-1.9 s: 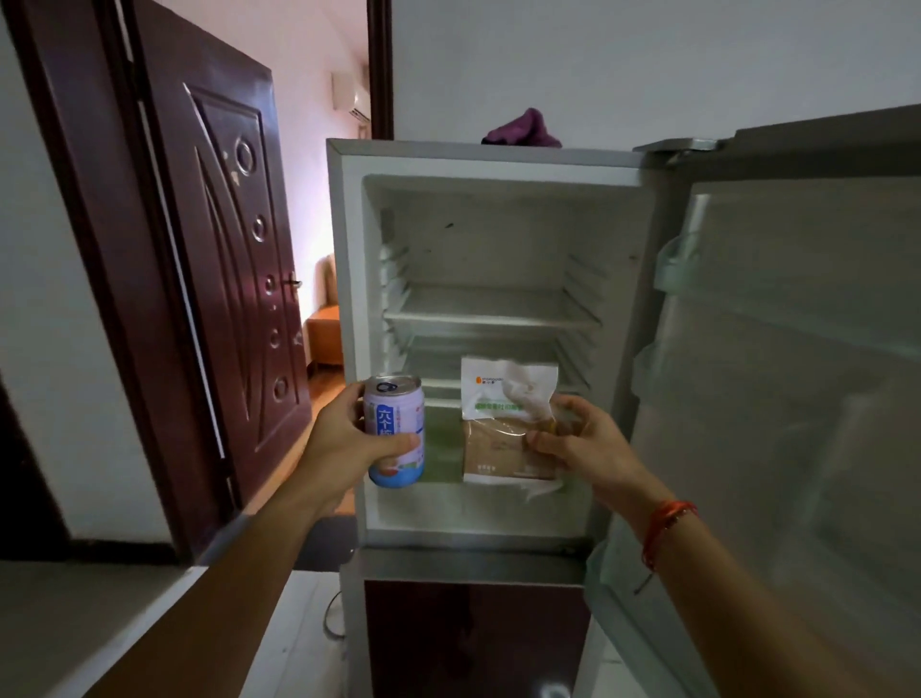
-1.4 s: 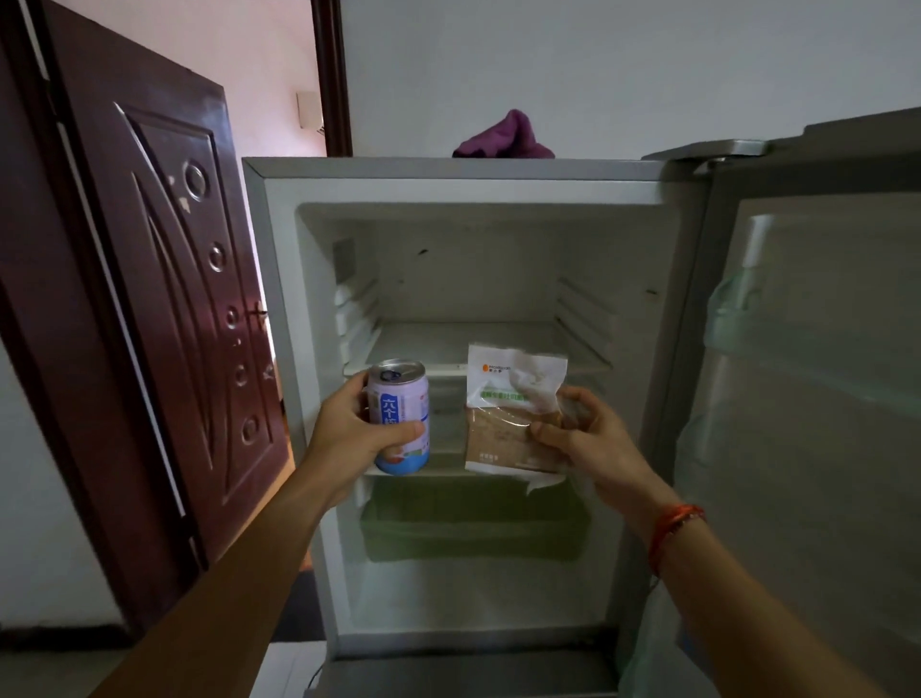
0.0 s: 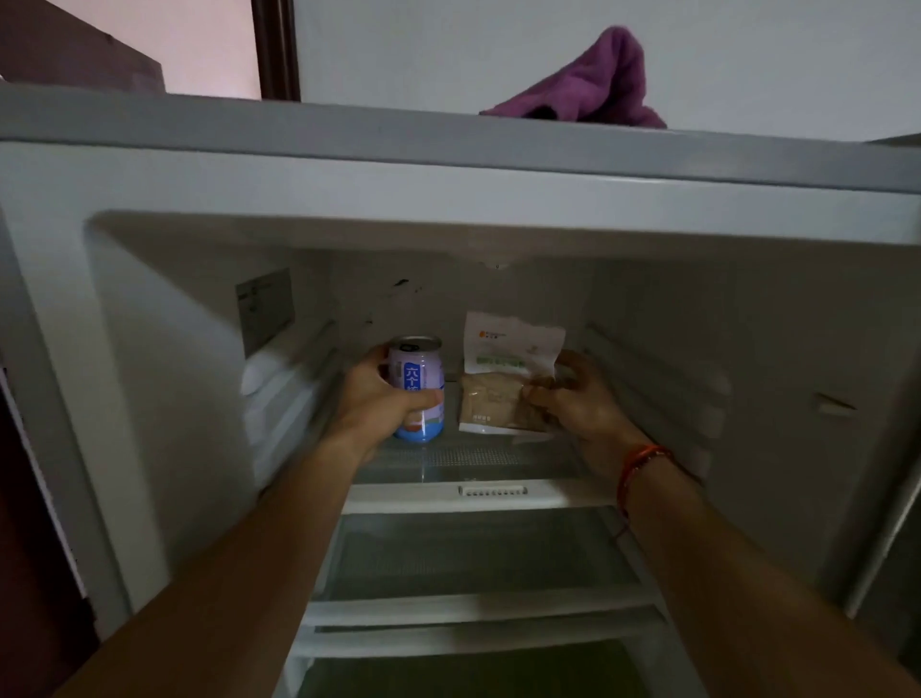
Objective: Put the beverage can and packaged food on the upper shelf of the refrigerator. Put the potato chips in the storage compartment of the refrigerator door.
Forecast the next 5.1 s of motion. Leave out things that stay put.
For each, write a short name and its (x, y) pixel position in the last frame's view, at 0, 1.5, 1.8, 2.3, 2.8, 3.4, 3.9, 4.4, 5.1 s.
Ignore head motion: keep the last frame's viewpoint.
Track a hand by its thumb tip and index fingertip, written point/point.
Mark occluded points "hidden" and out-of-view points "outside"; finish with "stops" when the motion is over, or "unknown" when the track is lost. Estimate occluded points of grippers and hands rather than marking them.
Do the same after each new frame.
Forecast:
left hand: (439, 403)/(419, 365) (436, 390)/(412, 353) (435, 393)/(393, 341) (438, 464)/(385, 377) (466, 529)/(403, 411) outside/(341, 515) unknown
right hand: (525, 396)/(533, 365) (508, 389)/(536, 347) (521, 396)/(566, 346) (549, 462)/(581, 385) (570, 514)/(601, 411) (598, 681)/(635, 500) unknown

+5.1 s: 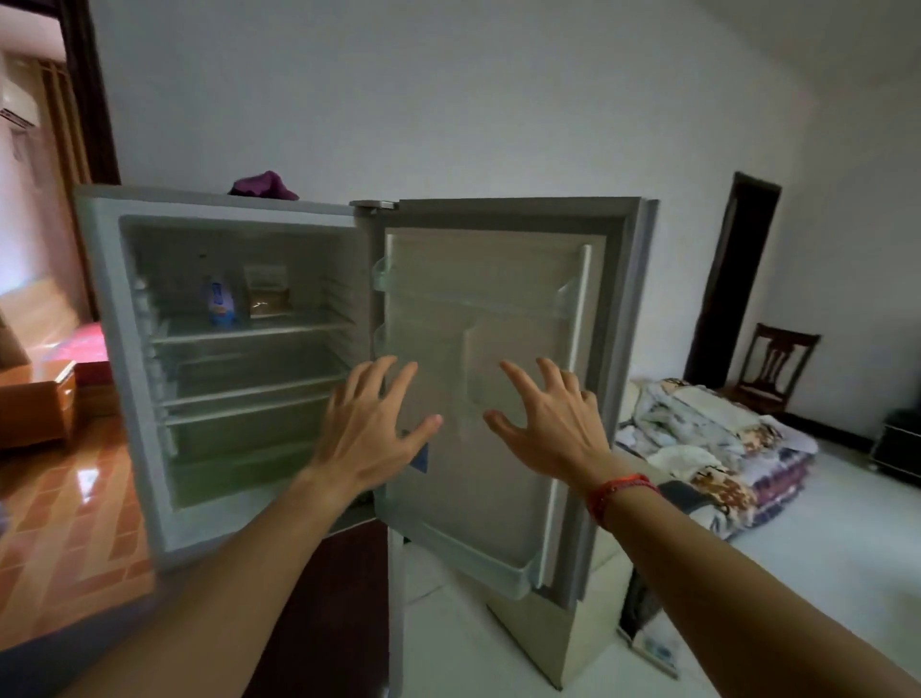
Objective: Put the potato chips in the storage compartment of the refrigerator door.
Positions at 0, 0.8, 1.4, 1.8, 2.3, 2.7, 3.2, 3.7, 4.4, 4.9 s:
left hand: (437, 413)/(409, 365) (776, 542)/(774, 464) outside outside outside outside outside outside outside outside
right hand: (485, 407)/(505, 352) (919, 610)/outside unknown

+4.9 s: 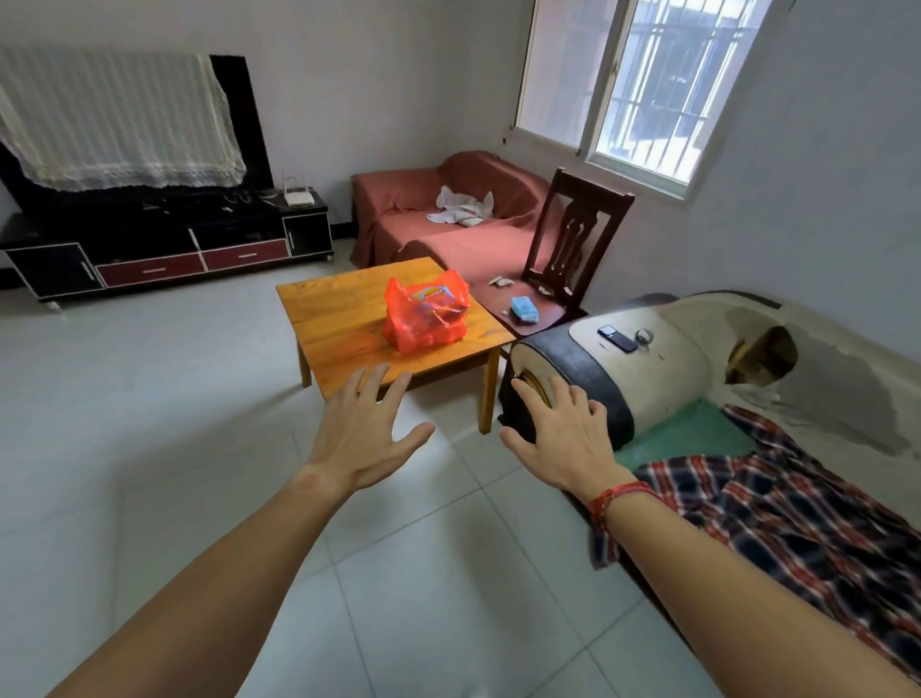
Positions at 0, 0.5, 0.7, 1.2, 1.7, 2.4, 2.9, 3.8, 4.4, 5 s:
blue Lay's potato chip bag: (433, 295) (433, 295) (433, 295) (433, 295) (433, 295) (433, 295) (432, 294) (434, 298) (420, 254) (420, 135)
left hand: (429, 421)/(403, 373) (448, 305)/(425, 284) (446, 283)/(424, 266) (431, 261)/(413, 248) (420, 254)/(405, 245) (431, 263)/(414, 263) (429, 288)/(417, 299) (433, 297)/(409, 302) (420, 247)/(396, 252) (415, 140)/(403, 126)
right hand: (501, 423)/(517, 376) (496, 310)/(502, 281) (488, 292)/(494, 266) (463, 267)/(469, 246) (447, 256)/(454, 241) (441, 265)/(445, 259) (436, 287)/(447, 287) (439, 296)/(440, 293) (427, 257)/(425, 251) (425, 137)/(424, 124)

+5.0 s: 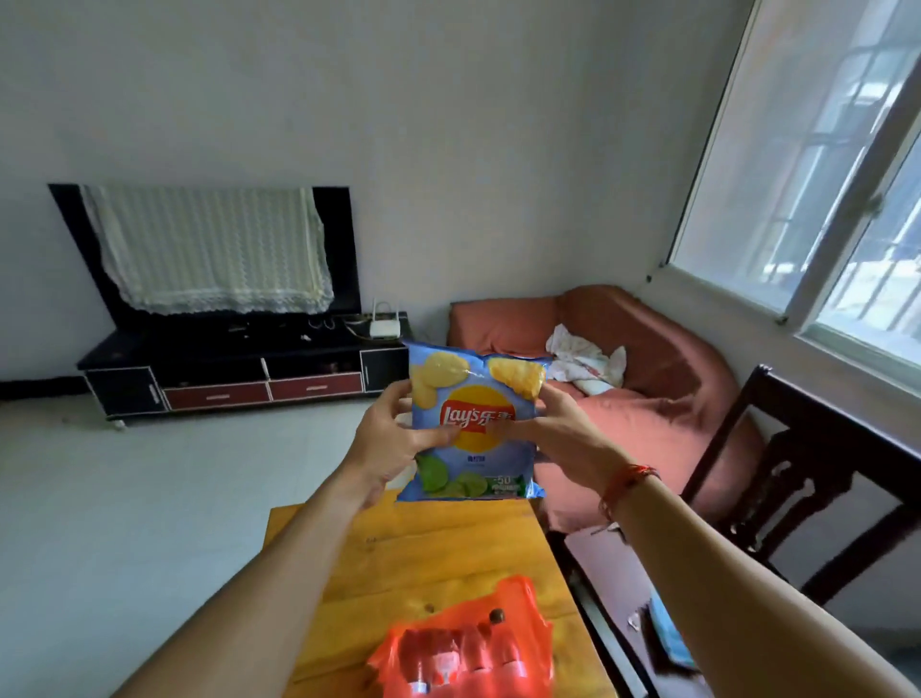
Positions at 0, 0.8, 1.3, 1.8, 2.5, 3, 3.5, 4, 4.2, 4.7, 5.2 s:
blue Lay's potato chip bag: (472, 423) (470, 299) (367, 307) outside hidden hidden hidden hidden hidden hidden hidden
left hand: (458, 434)/(438, 393) (446, 328)/(428, 275) (344, 342)/(317, 285) outside unknown
right hand: (486, 428)/(489, 390) (489, 324)/(491, 279) (400, 333)/(402, 283) outside unknown

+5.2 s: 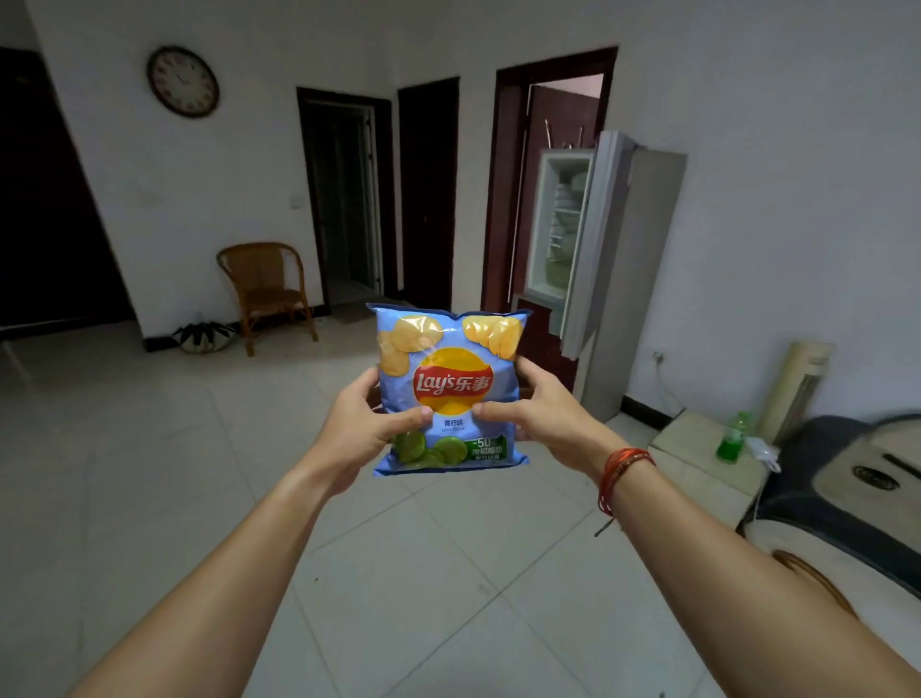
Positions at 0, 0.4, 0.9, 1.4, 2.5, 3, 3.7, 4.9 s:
blue Lay's potato chip bag: (450, 390) (451, 301) (432, 262) (429, 229) (462, 220) (483, 219) (541, 229) (539, 223)
left hand: (435, 415)/(420, 374) (442, 315)/(433, 292) (425, 272)/(419, 258) (422, 236)/(419, 225) (457, 224)/(457, 218) (479, 224)/(481, 217) (537, 234)/(543, 229) (538, 227)/(552, 223)
right hand: (472, 411)/(478, 363) (464, 318)/(470, 292) (442, 275)/(445, 258) (435, 239)/(440, 227) (468, 227)/(471, 218) (486, 227)/(493, 220) (540, 236)/(552, 231) (535, 232)/(546, 223)

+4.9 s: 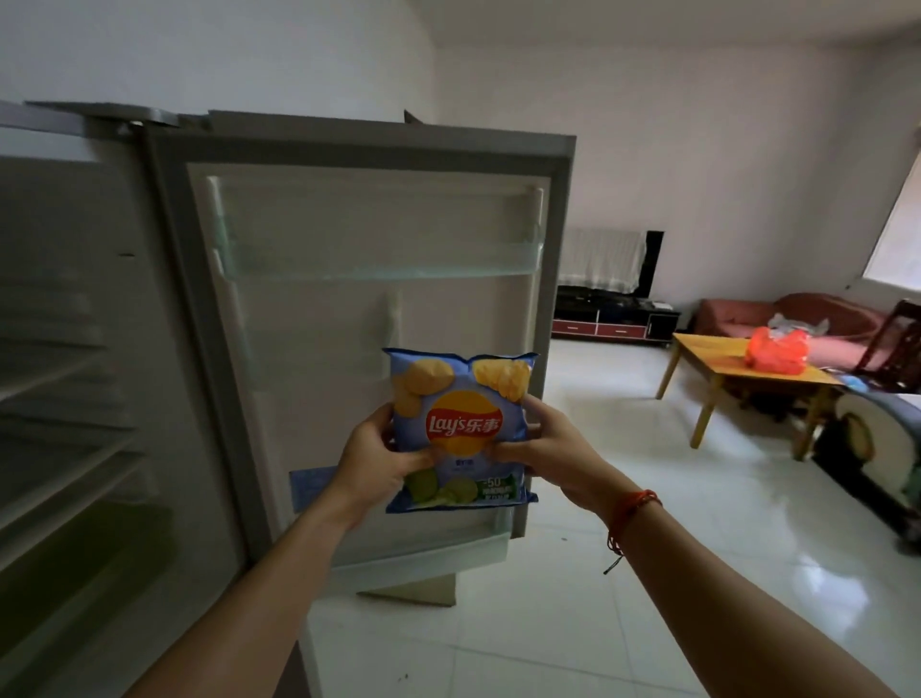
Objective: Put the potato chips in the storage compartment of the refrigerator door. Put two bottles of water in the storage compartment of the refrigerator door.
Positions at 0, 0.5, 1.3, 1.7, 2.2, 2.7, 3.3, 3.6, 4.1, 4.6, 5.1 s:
blue Lay's potato chip bag: (460, 430) (469, 367) (460, 347) (459, 355) (460, 351) stops
left hand: (445, 450)/(428, 408) (461, 364)/(442, 343) (460, 346)/(439, 319) (455, 358)/(433, 337) (456, 359)/(429, 338) (460, 386)/(412, 347) (492, 406)/(448, 358) (548, 408)/(511, 357) (665, 471)/(643, 409) (834, 524)/(789, 444) (916, 540)/(861, 456)
right hand: (488, 451)/(487, 400) (501, 366)/(505, 348) (484, 349)/(489, 323) (481, 359)/(484, 330) (494, 356)/(503, 326) (503, 391)/(517, 339) (543, 404)/(557, 350) (604, 412)/(624, 358) (762, 505)/(803, 447) outside outside

